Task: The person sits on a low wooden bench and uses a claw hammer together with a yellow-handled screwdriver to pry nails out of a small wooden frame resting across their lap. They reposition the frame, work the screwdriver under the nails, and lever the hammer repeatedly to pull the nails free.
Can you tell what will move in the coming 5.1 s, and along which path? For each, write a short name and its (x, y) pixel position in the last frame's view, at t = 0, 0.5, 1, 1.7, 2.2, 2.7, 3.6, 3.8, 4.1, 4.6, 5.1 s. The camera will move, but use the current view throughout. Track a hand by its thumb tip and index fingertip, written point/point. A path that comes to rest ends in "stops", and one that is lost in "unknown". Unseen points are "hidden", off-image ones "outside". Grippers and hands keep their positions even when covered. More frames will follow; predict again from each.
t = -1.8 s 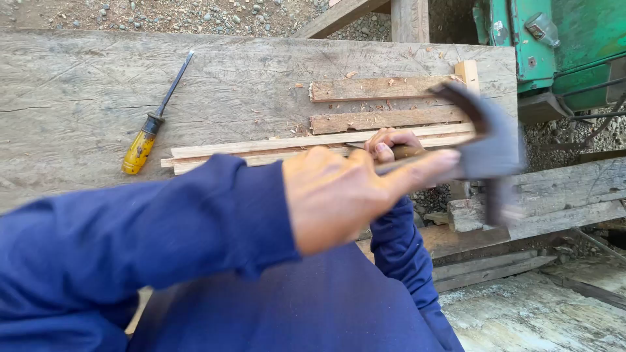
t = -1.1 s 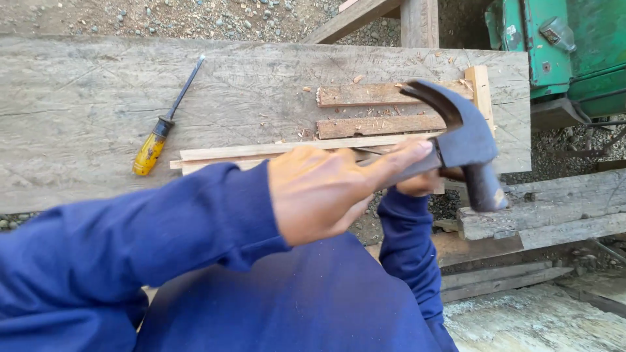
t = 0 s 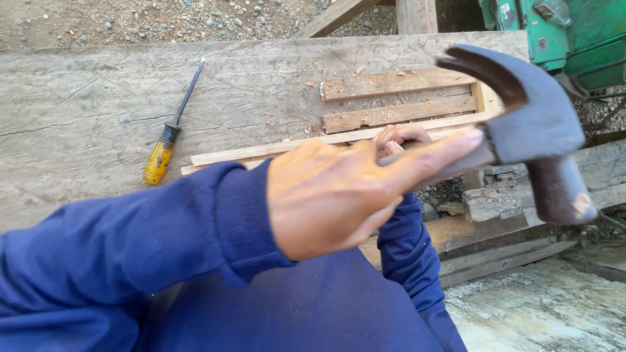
claw hammer: (487, 143) (525, 159) (405, 113) (364, 137) (437, 180) (419, 155) (324, 123) (457, 142) (442, 171) (417, 179) (370, 157)
wide chisel with dark handle: (411, 147) (419, 145) (439, 152) (410, 160) (394, 155) (420, 163) (394, 148) hidden hidden hidden hidden
left hand: (382, 198)/(459, 133) (387, 196)/(487, 133) (338, 184)/(381, 100) (311, 206)/(344, 125) (347, 214)/(434, 164) (340, 189)/(408, 139) (282, 201)/(295, 110) (344, 205)/(411, 129) (346, 199)/(427, 154) (338, 211)/(409, 161) (298, 201)/(362, 142)
right hand: (393, 141)/(400, 137) (390, 138)/(397, 137) (418, 140)/(418, 139) (391, 151)/(395, 148) (385, 131)/(386, 123) (377, 140)/(377, 139) (372, 140)/(375, 143) (375, 140)/(382, 120) (371, 150)/(361, 144) (337, 151)/(341, 142) (376, 138)/(371, 141)

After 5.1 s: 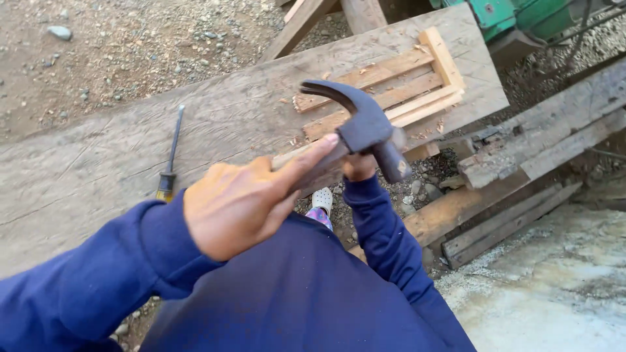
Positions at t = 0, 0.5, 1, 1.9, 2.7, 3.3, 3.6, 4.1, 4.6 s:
claw hammer: (341, 143) (217, 135) (264, 141) (453, 128) (267, 107) (365, 130) (411, 129) (317, 100) (330, 117)
wide chisel with dark handle: hidden (357, 140) (371, 152) (369, 141) (360, 141) (378, 154) (350, 139) (390, 129) (381, 141)
left hand: (288, 199)/(331, 131) (212, 205)/(196, 132) (245, 210)/(242, 136) (332, 184)/(414, 109) (247, 189)/(241, 99) (302, 184)/(357, 116) (308, 191)/(374, 119) (281, 183)/(296, 97) (290, 191)/(310, 114)
right hand: (349, 132)/(346, 136) (336, 138)/(342, 134) (345, 146)/(352, 137) (357, 135)/(362, 136) (338, 138)/(343, 136) (334, 150)/(343, 133) (332, 144)/(338, 134) (364, 125)/(366, 123) (353, 137)/(357, 123)

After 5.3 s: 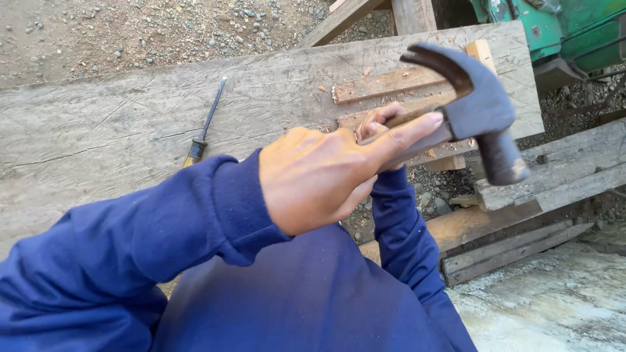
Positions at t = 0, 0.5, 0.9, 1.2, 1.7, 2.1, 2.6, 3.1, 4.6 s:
claw hammer: (445, 125) (423, 129) (444, 138) (498, 111) (433, 105) (417, 125) (450, 149) (415, 141) (108, 166)
wide chisel with dark handle: (399, 120) (396, 129) (393, 136) (416, 141) (451, 149) (425, 148) hidden hidden (191, 128)
left hand: (361, 178)/(429, 112) (352, 187)/(409, 117) (371, 180)/(433, 120) (379, 172)/(470, 100) (364, 175)/(417, 90) (359, 184)/(406, 107) (400, 183)/(484, 135) (375, 186)/(433, 129) (133, 226)/(101, 211)
right hand: (378, 123)/(379, 120) (393, 135)/(389, 133) (375, 133)/(376, 130) (378, 139)/(381, 129) (434, 137)/(432, 137) (403, 143)/(403, 128) (396, 147)/(397, 133) (379, 143)/(384, 131) (173, 157)/(156, 135)

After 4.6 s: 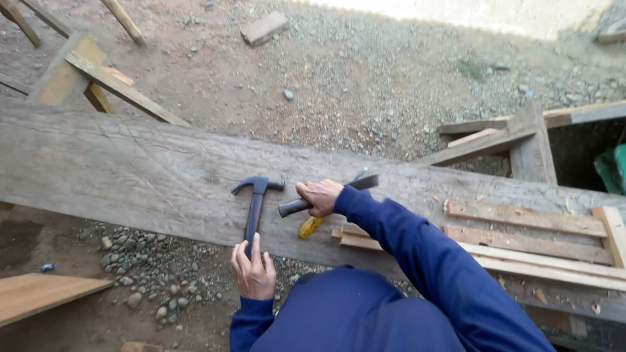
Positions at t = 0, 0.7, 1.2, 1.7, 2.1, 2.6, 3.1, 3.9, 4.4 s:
claw hammer: (255, 207) (238, 197) stops
wide chisel with dark handle: (328, 196) (299, 209) (307, 197) stops
yellow-handled screwdriver: (313, 224) (313, 224) (313, 224) (313, 224) (328, 199) (322, 202) (332, 211) (341, 208) (332, 210)
left hand: (266, 255)/(255, 234) (301, 251)/(306, 237) (314, 229)/(307, 211) (315, 229)/(310, 214) (311, 219)/(312, 198) (308, 211)/(314, 195) (315, 221)/(331, 207) (319, 220)/(333, 207) (305, 221)/(331, 203)
right hand: (310, 212)/(305, 193) (292, 226)/(280, 212) (346, 245)/(335, 231) (405, 316)/(400, 305) (412, 318)/(408, 305) (441, 252)/(463, 249) (467, 251)/(490, 259) (465, 269)/(462, 280) (457, 271)/(454, 285)

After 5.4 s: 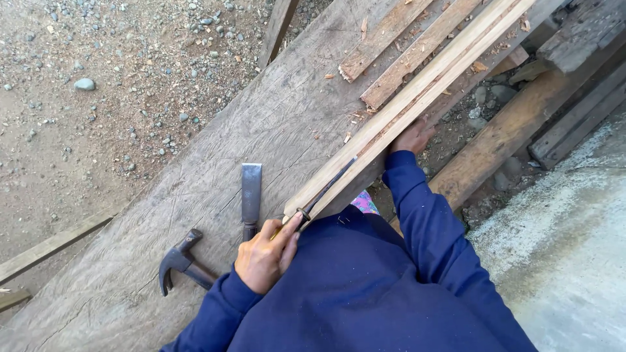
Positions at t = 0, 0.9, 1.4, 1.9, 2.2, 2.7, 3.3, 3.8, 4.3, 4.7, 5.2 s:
yellow-handled screwdriver: (303, 214) (316, 200) (315, 198) (318, 197) (319, 195) (317, 192) (336, 166) (343, 168) (329, 177) (341, 165) (316, 191)
left hand: (296, 240)/(298, 216) (310, 227)/(314, 203) (308, 225)/(311, 202) (310, 224)/(313, 201) (310, 218)/(311, 195) (308, 221)/(312, 197) (331, 194)/(334, 168) (335, 194)/(339, 166) (324, 202)/(328, 176) (334, 196)/(335, 166) (303, 207)/(304, 190)
right hand: (427, 118)/(424, 121) (441, 114)/(436, 110) (450, 105)/(444, 103) (433, 109)/(447, 92) (365, 187)/(368, 175) (318, 206)/(314, 200) (326, 207)/(323, 205) (322, 208)/(319, 200) stops

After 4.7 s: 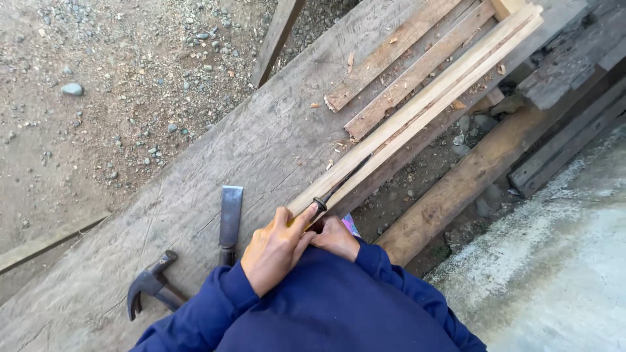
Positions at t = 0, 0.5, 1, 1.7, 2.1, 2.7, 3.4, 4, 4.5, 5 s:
claw hammer: (161, 291) (161, 291) (161, 291) (161, 291) (161, 291) (161, 291) (161, 291) (161, 291) (161, 291) (181, 307)
yellow-handled screwdriver: (320, 203) (293, 228) (289, 225) (293, 219) (294, 218) (294, 218) (292, 224) (291, 219) stops
left hand: (310, 235)/(313, 205) (279, 244)/(280, 225) (279, 248)/(282, 224) (286, 243)/(288, 219) (286, 244)/(288, 220) (289, 243)/(292, 219) (289, 242)/(293, 218) (279, 229)/(274, 214) (182, 286)/(147, 294) (203, 310)/(191, 317)
right hand: (302, 236)/(298, 225) (300, 234)/(296, 227) (301, 232)/(298, 225) (302, 229)/(299, 223) (304, 229)/(301, 222) (304, 228)/(301, 221) (306, 228)/(303, 221) (300, 229)/(295, 207) (296, 231)/(267, 224) (293, 231)/(267, 222)

